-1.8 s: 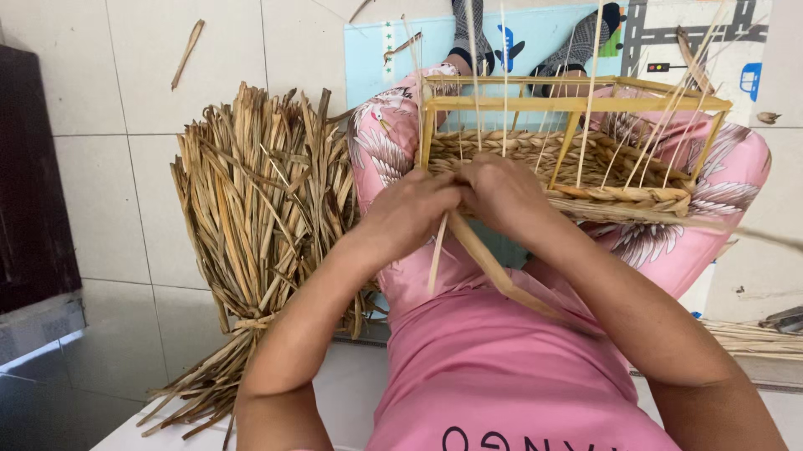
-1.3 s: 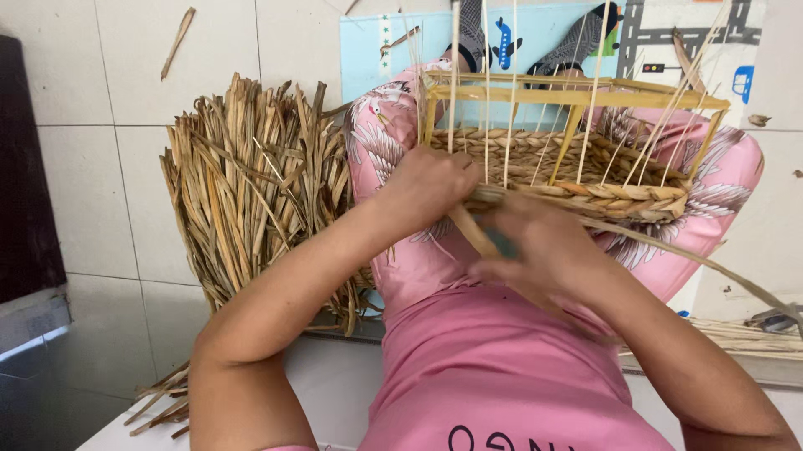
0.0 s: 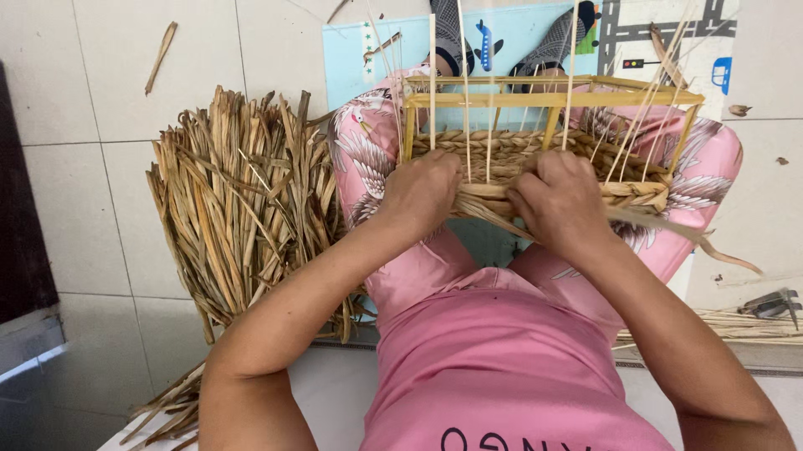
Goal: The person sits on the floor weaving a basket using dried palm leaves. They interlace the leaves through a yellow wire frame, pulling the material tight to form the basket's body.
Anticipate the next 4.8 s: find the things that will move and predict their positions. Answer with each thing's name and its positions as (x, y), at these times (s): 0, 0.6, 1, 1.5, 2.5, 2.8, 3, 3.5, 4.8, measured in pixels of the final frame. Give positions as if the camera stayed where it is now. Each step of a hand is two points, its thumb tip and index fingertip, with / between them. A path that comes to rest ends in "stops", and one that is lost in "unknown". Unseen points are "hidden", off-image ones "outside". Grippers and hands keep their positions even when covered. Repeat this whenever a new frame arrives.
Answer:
shorter dried palm leaf strand: (652, 222) (634, 209) (505, 195) (505, 187) (506, 124) (524, 211) (548, 260) (550, 259) (623, 190)
longer dried palm leaf strand: (502, 222) (510, 213) (523, 234) (501, 203) (558, 312) (657, 134) (618, 153) (674, 123) (539, 223)
left hand: (454, 177)/(451, 178) (455, 186)/(459, 180) (463, 173)/(464, 166) (469, 190)/(471, 184) (467, 192)/(467, 188) (472, 180)/(474, 174) (474, 178)/(474, 167) (475, 181)/(473, 181) (488, 197)/(488, 190)
right hand: (509, 194)/(519, 186) (511, 166)/(526, 160) (522, 202)/(529, 197) (522, 192)/(529, 165) (471, 165)/(468, 160) (516, 210)/(488, 205) (608, 178)/(657, 129) (513, 184)/(519, 179) (498, 177)/(490, 161)

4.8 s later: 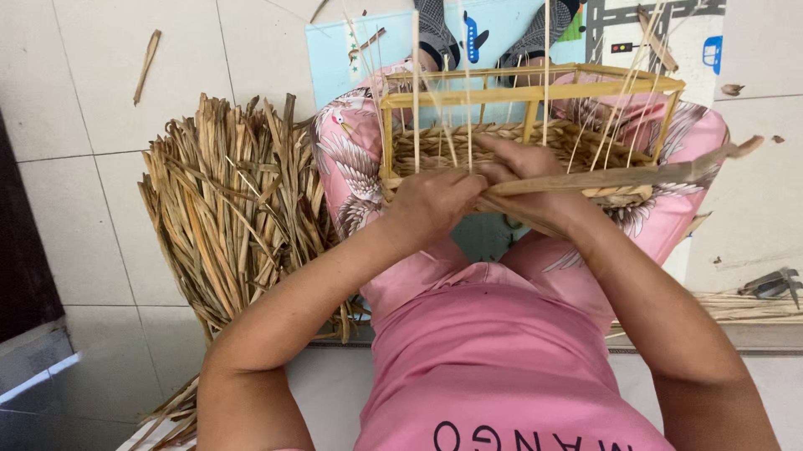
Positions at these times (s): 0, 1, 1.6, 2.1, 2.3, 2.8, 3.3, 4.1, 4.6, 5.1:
shorter dried palm leaf strand: (609, 178) (494, 184) (608, 198) (740, 214) (665, 261) (679, 263) (652, 205) (613, 122) (544, 80) (586, 43)
longer dried palm leaf strand: (527, 215) (522, 244) (661, 181) (639, 120) (635, 128) (544, 231) (663, 164) (669, 168) (540, 260) (550, 235)
left hand: (475, 192)/(474, 185) (478, 169)/(472, 165) (490, 184)/(494, 173) (488, 178)/(483, 168) (495, 191)/(491, 167) (497, 163)/(494, 159) (509, 185)/(504, 166) (506, 169)/(497, 166) (490, 167)/(489, 163) (492, 171)/(495, 167)
right hand: (484, 171)/(475, 155) (505, 194)/(517, 186) (526, 175)/(534, 169) (509, 171)/(508, 172) (531, 185)/(520, 180) (533, 190)/(542, 182) (530, 180)/(544, 166) (523, 198)/(536, 191) (514, 148)/(514, 138) (515, 142)/(506, 121)

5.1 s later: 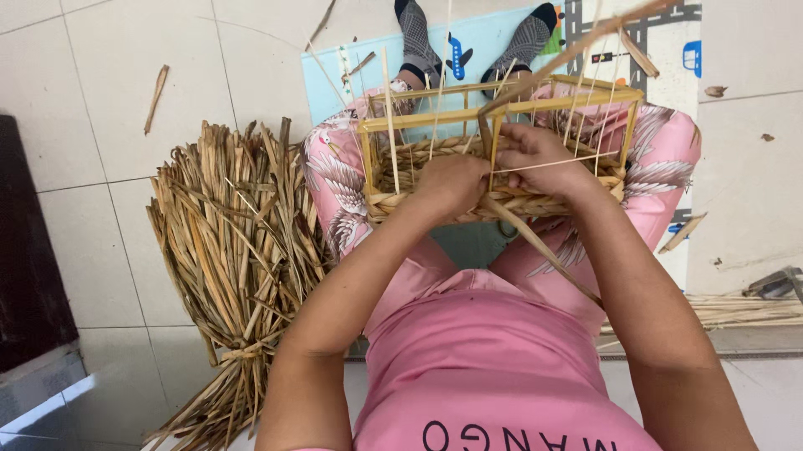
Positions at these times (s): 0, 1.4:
shorter dried palm leaf strand: (558, 60) (537, 160)
longer dried palm leaf strand: (540, 244) (541, 270)
right hand: (499, 156)/(489, 136) (574, 178)/(585, 173)

